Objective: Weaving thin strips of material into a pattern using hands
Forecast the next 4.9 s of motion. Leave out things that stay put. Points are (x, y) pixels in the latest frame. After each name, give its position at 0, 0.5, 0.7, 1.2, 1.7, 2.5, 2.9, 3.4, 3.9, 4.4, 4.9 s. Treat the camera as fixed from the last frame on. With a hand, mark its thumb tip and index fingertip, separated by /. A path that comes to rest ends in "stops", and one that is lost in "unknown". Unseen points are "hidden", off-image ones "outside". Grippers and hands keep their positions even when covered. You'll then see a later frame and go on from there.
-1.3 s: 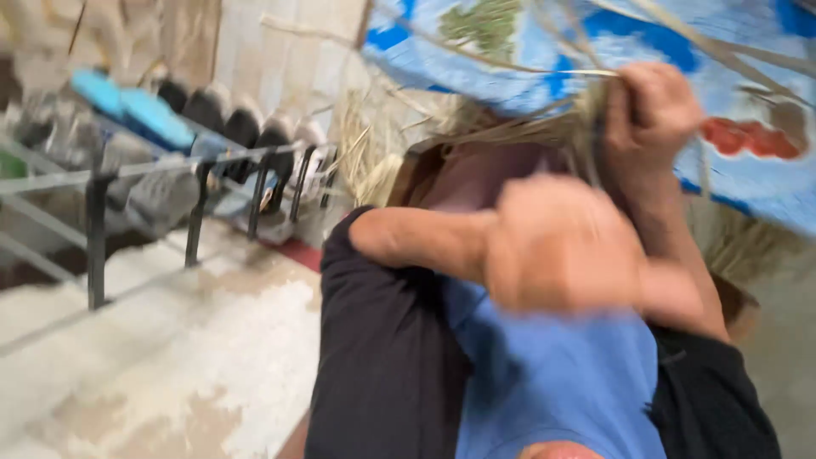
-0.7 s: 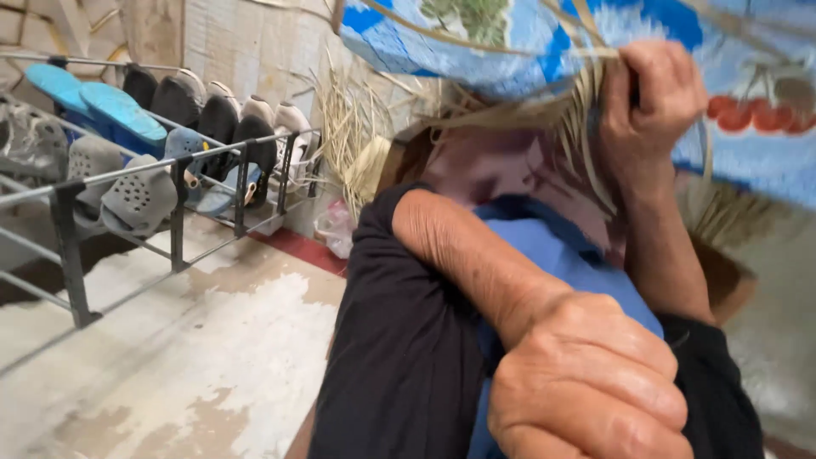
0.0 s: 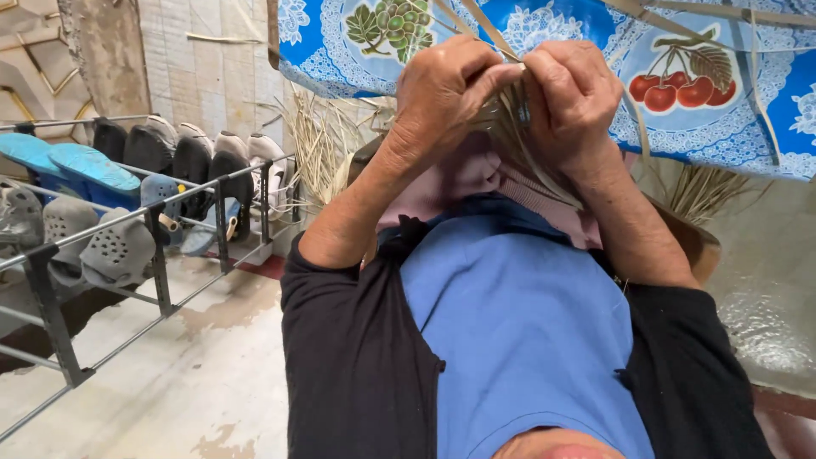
bunch of pale woven palm strips: (513, 96) (510, 103) (507, 104) (512, 104) (510, 110) (523, 114) (522, 110) (519, 112) (514, 111) (513, 113) (511, 122)
left hand: (518, 70)/(496, 76) (510, 78)/(485, 85) (503, 81)/(480, 89) (498, 83)/(486, 101) (499, 99)/(488, 112) (510, 100)/(502, 110) (513, 99)/(515, 99) (510, 99)/(513, 97) (504, 96)/(501, 90) (507, 102)/(504, 101) (502, 104)/(507, 103)
right hand: (529, 66)/(528, 61) (532, 70)/(527, 71) (532, 71)/(526, 69) (565, 87)/(558, 101) (727, 11)/(683, 42) (534, 92)/(531, 89) (522, 96)/(531, 89) (523, 91)/(530, 84) (568, 111)/(558, 111) (527, 79)/(522, 72) (509, 80)/(506, 81)

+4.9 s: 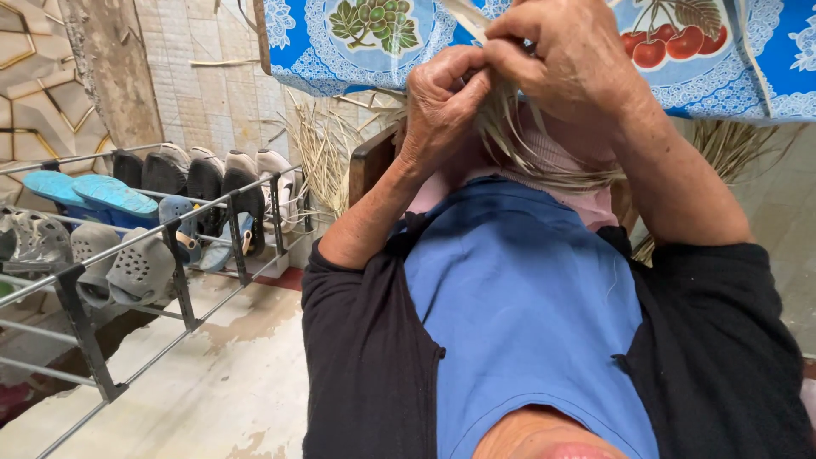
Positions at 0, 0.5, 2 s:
right hand: (493, 46)/(490, 48) (492, 78)/(488, 87) (518, 73)/(511, 82)

